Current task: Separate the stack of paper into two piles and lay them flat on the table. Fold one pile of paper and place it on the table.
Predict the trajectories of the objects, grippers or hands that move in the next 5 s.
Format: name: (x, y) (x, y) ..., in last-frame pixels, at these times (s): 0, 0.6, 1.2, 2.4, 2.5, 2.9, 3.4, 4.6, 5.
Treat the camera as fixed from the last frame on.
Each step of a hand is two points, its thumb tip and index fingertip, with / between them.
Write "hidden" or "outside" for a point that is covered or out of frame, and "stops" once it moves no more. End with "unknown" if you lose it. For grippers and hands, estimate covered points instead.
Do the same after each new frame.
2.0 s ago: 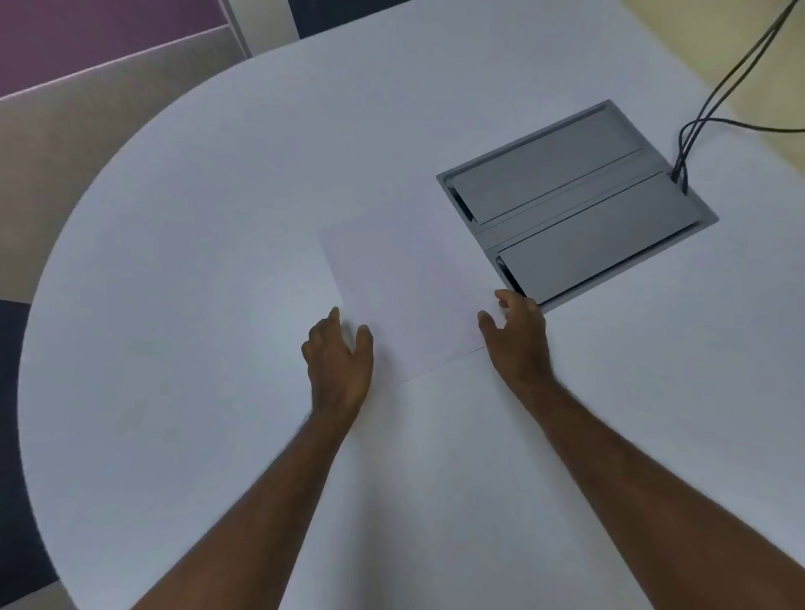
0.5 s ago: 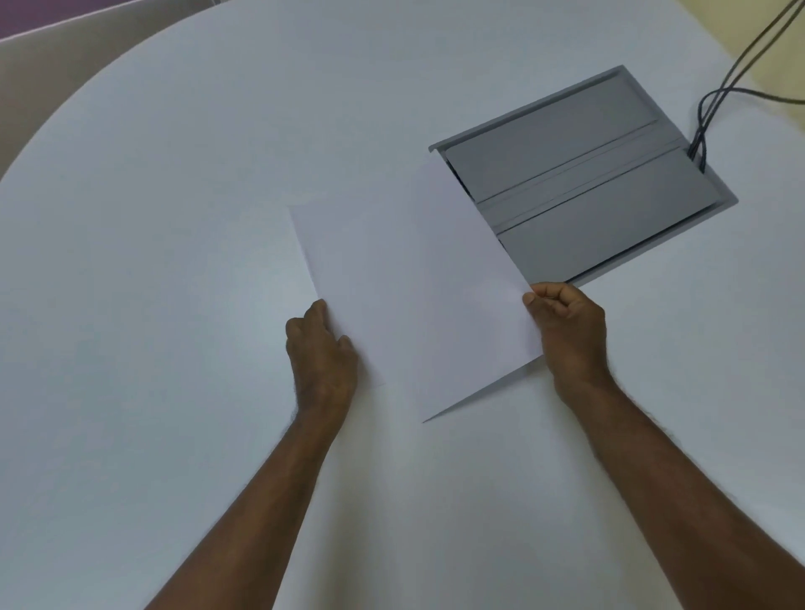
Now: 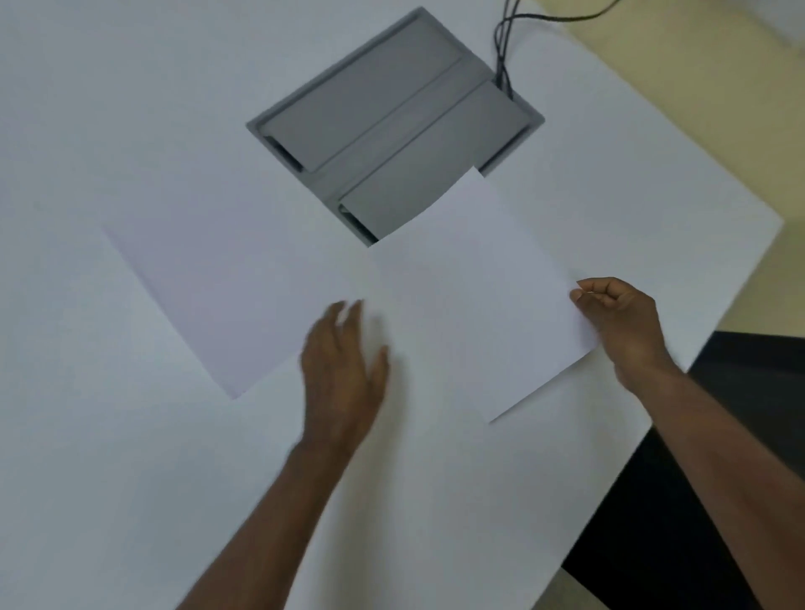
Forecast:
white paper sheet: (484, 296) (527, 350) (526, 328) stops
white paper sheet: (233, 287) (233, 287) (233, 287) (233, 287) (233, 287) (280, 258) (283, 252) (74, 402) outside
left hand: (379, 350)/(352, 310) (487, 376)/(451, 324) (496, 373)/(453, 317) (241, 332)/(186, 304) (241, 335)/(182, 309) (240, 339)/(183, 310) (239, 338)/(177, 311) outside outside
right hand: (571, 294)/(575, 293) (606, 337)/(624, 318) (590, 362)/(624, 339) (343, 285)/(359, 255) (330, 284)/(348, 257) (326, 279)/(331, 267) (348, 255)/(352, 255) (80, 500)/(98, 466) (16, 513)/(50, 447)

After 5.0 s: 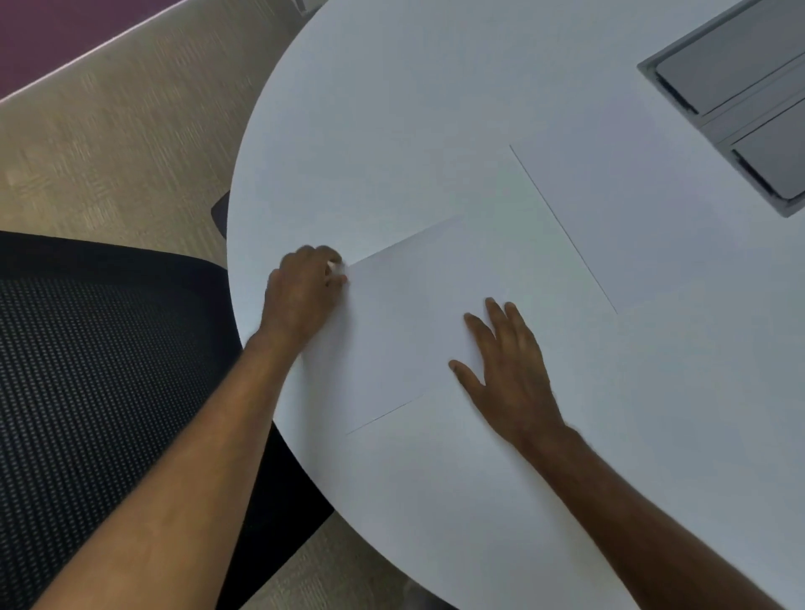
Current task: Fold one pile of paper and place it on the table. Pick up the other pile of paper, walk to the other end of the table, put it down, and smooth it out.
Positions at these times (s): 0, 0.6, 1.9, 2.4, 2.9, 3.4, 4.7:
white paper sheet: (625, 208) (625, 208) (625, 208) (625, 208) (625, 208) (644, 193) (489, 523)
left hand: (338, 278)/(337, 268) (356, 320)/(318, 290) (368, 317)/(327, 287) (536, 269)/(496, 231) (625, 249)/(584, 213) (625, 252)/(585, 217) outside
right hand: (458, 361)/(475, 318) (447, 357)/(463, 313) (475, 343)/(494, 299) (641, 278)/(665, 244) (715, 219)/(758, 184) (730, 201)/(726, 199) (616, 600)/(605, 593)

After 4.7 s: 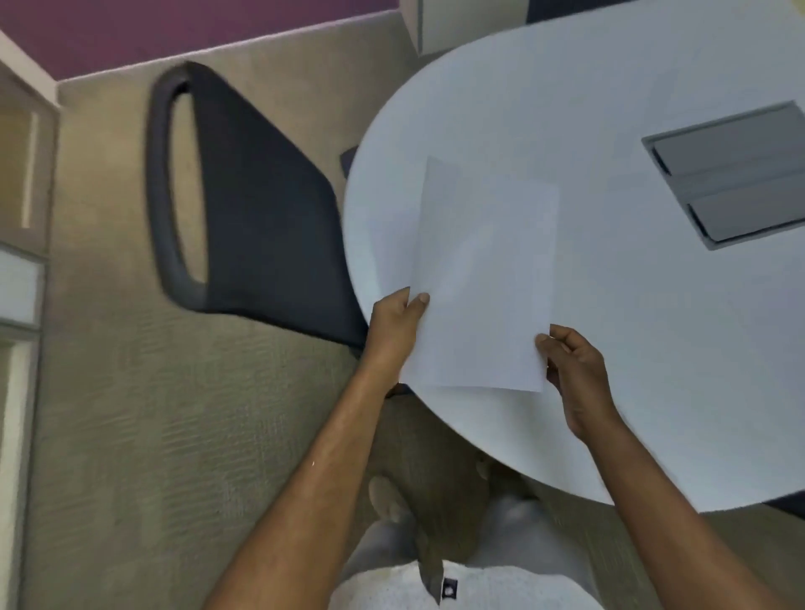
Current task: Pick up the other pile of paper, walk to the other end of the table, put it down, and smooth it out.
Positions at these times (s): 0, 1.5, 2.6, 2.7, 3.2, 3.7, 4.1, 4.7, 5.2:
white paper sheet: (483, 279) outside outside outside outside outside (645, 21) (654, 45) (653, 45)
left hand: (413, 297)/(420, 313) outside outside outside outside outside (664, 10)/(659, 5) (666, 23)/(687, 28) (657, 25)/(677, 33)
right hand: (531, 340)/(527, 335) outside outside outside outside outside (605, 27)/(623, 40) (609, 34)/(622, 56) (612, 33)/(624, 56)

